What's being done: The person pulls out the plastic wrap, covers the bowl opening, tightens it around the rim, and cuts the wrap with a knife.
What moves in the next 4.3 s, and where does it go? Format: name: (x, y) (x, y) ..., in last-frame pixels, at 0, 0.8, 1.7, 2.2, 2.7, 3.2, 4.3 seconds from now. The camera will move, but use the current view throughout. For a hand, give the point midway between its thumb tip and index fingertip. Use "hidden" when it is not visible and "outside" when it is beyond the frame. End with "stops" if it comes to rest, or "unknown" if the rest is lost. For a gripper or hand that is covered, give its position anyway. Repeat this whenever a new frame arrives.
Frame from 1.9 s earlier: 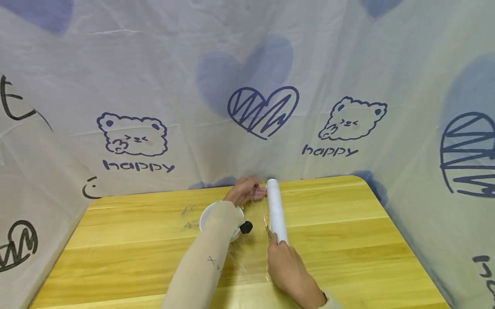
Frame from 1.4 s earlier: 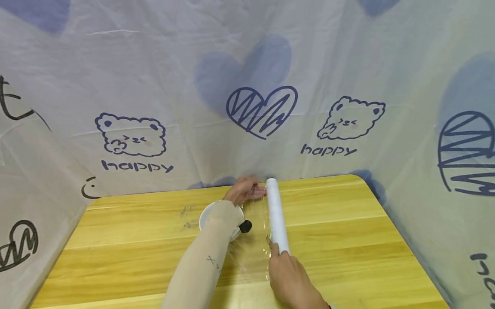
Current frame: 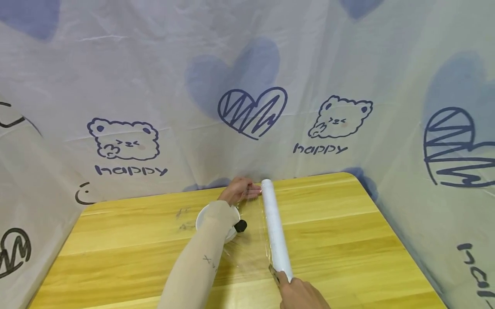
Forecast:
utility knife: (275, 276) hidden (299, 219) (301, 217) (312, 218) (314, 219) (322, 218)
clear sheet of plastic wrap: (249, 237) (250, 236) (234, 231) stops
left hand: (253, 183) (251, 184) (219, 194) (207, 216) (210, 222) stops

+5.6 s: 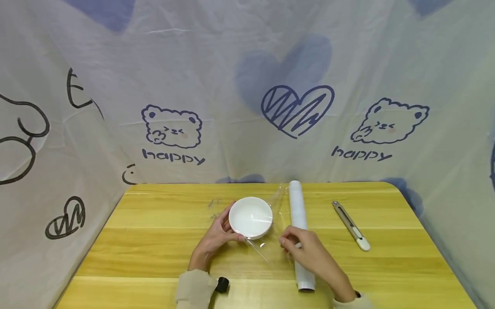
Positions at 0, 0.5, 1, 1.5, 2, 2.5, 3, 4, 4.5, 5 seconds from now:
roll of plastic wrap: (300, 230) (308, 233) (318, 234) (334, 233) stops
right hand: (279, 235) (269, 251) (269, 256) (272, 258) (268, 251) (264, 242) (258, 239) (291, 215) (288, 214) (287, 212)

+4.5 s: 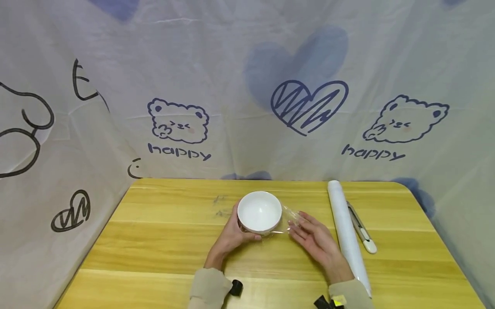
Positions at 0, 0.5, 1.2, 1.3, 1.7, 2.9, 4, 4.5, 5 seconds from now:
right hand: (295, 213) (294, 211) (285, 222) (285, 221) (287, 218) (269, 230) (288, 216) (291, 218) (291, 219)

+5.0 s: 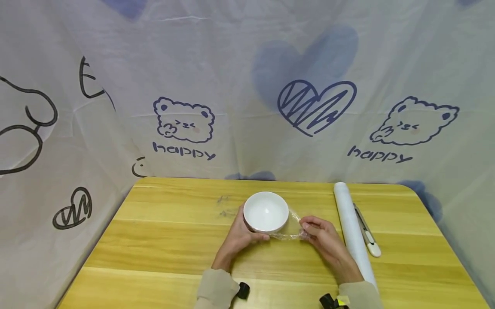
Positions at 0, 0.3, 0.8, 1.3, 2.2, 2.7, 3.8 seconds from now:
right hand: (296, 220) (290, 223) (286, 226) (281, 226) (269, 236) (279, 233) (288, 216)

